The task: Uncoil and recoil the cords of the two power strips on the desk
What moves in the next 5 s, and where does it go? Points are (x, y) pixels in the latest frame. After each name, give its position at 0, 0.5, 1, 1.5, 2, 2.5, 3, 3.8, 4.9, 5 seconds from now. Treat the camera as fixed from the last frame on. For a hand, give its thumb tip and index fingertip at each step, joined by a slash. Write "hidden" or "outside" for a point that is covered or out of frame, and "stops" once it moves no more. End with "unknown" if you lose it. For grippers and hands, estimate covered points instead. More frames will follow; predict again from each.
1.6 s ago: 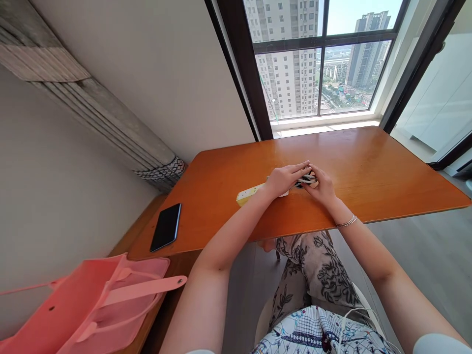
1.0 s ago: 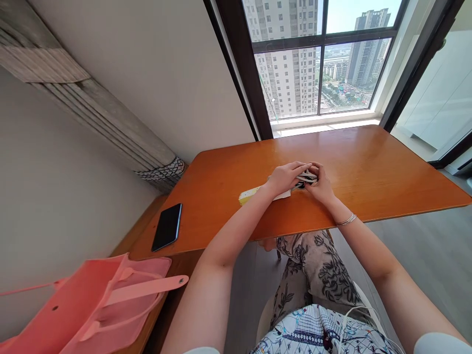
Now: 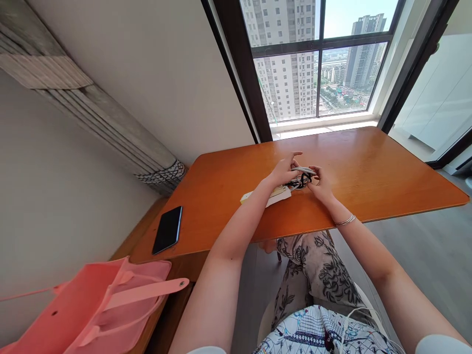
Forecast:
yellowed power strip with black cord: (253, 195) (260, 194) (272, 193) (274, 191) (277, 191) (275, 186) (269, 183) (266, 178) (256, 180) (255, 180)
white power strip with white cord: (277, 197) (278, 196) (278, 198) (279, 198) (280, 198) (278, 194) (279, 190) (278, 183) (266, 181) (266, 182)
left hand: (301, 172)/(302, 153) (305, 172)/(309, 161) (306, 171)/(308, 162) (304, 171)/(306, 165) (301, 167)/(304, 158) (294, 157)/(290, 153) (278, 154)/(269, 152) (279, 192)/(272, 173) (277, 189)/(273, 172) (277, 189)/(273, 172)
right hand: (306, 182)/(308, 169) (308, 182)/(312, 167) (299, 182)/(310, 174) (306, 180)/(309, 174) (310, 181)/(310, 166) (305, 180)/(305, 179) (318, 168)/(316, 173) (336, 151)/(336, 151) (307, 169)/(302, 171) (308, 170)/(302, 172)

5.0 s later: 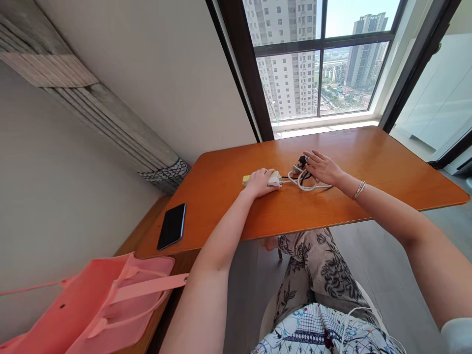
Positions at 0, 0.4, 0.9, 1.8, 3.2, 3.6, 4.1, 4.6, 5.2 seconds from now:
white power strip with white cord: (268, 180) (263, 180) (255, 184) (260, 183) (261, 183) (258, 183) (257, 183) (257, 183) (255, 188)
left hand: (279, 187)/(275, 171) (275, 186)/(269, 170) (286, 187)/(291, 176) (310, 179)/(310, 177) (286, 167)/(289, 170) (267, 167)/(272, 170) (268, 163)/(272, 167) (277, 171)/(279, 173) (292, 186)/(293, 180)
right hand: (310, 169)/(304, 171) (317, 181)/(311, 176) (326, 167)/(322, 160) (328, 159)/(333, 161) (328, 178)/(324, 169) (341, 169)/(340, 170) (333, 177)/(330, 174) (317, 188)/(317, 182) (345, 140)/(347, 139)

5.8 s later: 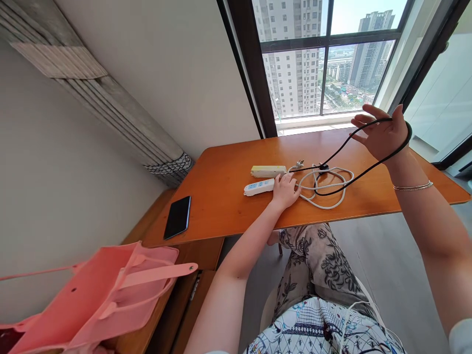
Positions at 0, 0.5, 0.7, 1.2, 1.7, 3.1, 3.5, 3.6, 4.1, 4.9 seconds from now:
yellowed power strip with black cord: (268, 171) (266, 171) (269, 171) (268, 171) (264, 172) (253, 156) (276, 170) (281, 175) (291, 187) (294, 191)
left hand: (300, 187)/(298, 184) (284, 178)/(290, 172) (271, 179)/(266, 163) (277, 179)/(279, 167) (284, 171)/(288, 171) (253, 134)/(250, 128) (269, 136)/(273, 135) (274, 140)/(278, 140) (288, 159)/(290, 154) (292, 172)/(293, 166)
right hand: (396, 99)/(361, 111) (367, 138)/(363, 137) (374, 143)/(364, 138) (368, 152)/(359, 141) (325, 192)/(326, 188) (442, 140)/(440, 147) (374, 160)/(381, 159) (368, 162)/(379, 155) (316, 204)/(310, 192) (331, 154)/(331, 146)

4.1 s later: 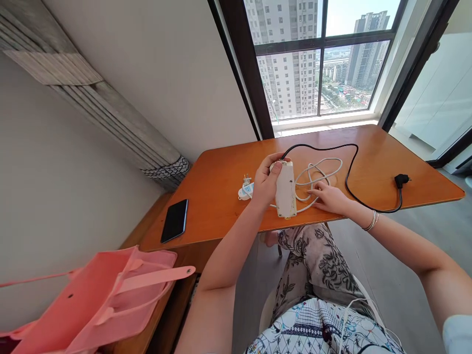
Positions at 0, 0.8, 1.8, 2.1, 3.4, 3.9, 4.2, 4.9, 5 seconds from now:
yellowed power strip with black cord: (285, 189) (290, 192) (296, 185) (287, 188) (290, 189) (291, 192) (292, 192) (289, 189) (286, 189)
white power strip with white cord: (249, 191) (249, 181) stops
left hand: (282, 161)/(284, 156) (287, 174)/(289, 167) (292, 150)/(287, 150) (282, 145)/(276, 143) (296, 154)/(308, 153) (293, 144)/(295, 163) (292, 149)/(291, 161) (270, 140)/(273, 153) (267, 142)/(271, 153)
right hand: (313, 205)/(307, 193) (327, 155)/(327, 147) (314, 153)/(307, 149) (318, 176)/(314, 159) (315, 151)/(317, 152) (312, 142)/(308, 148) (316, 144)/(309, 147) (315, 180)/(308, 176) (320, 179)/(313, 179)

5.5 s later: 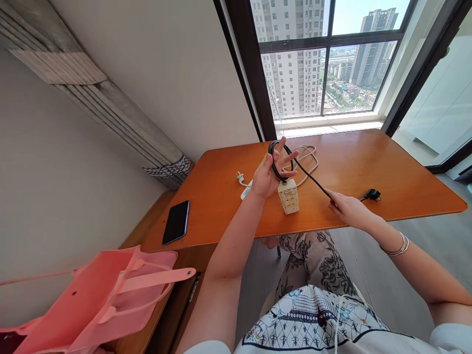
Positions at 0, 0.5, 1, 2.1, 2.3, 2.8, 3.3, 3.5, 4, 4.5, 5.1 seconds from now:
left hand: (272, 146)/(277, 159) (283, 149)/(283, 160) (297, 159)/(303, 158) (298, 155)/(294, 172) (291, 153)/(288, 171) (283, 152)/(285, 165) (290, 148)/(288, 168) (293, 148)/(289, 168) (296, 148)/(291, 167) (294, 145)/(291, 164) (288, 143)/(287, 161)
right hand: (330, 203)/(323, 190) (319, 209)/(312, 206) (286, 164)/(281, 154) (312, 159)/(307, 154) (317, 169)/(313, 164) (309, 166)/(306, 172) (309, 160)/(310, 161) (309, 161)/(310, 162) (315, 159)/(312, 163) (309, 173)/(306, 171) (314, 191)/(309, 188)

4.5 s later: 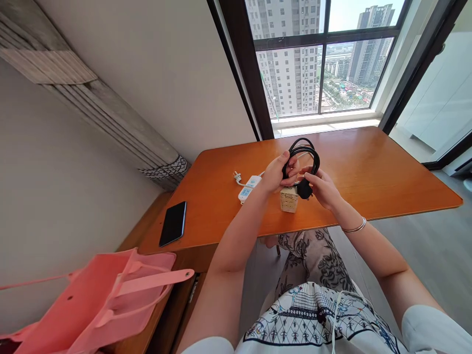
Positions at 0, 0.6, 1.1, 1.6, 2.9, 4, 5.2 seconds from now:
yellowed power strip with black cord: (289, 199) (290, 197) (290, 198) (288, 196) (294, 193) (331, 175) (319, 177)
left hand: (291, 143)/(288, 163) (284, 141)/(284, 160) (284, 143)/(285, 164) (284, 139)/(290, 160) (282, 134)/(282, 158) (284, 146)/(290, 170) (319, 181)/(311, 173)
right hand: (306, 172)/(304, 170) (311, 189)/(307, 186) (304, 180)/(304, 174) (301, 174)/(305, 172) (296, 209)/(305, 194) (343, 176)/(317, 162) (318, 172)/(317, 169)

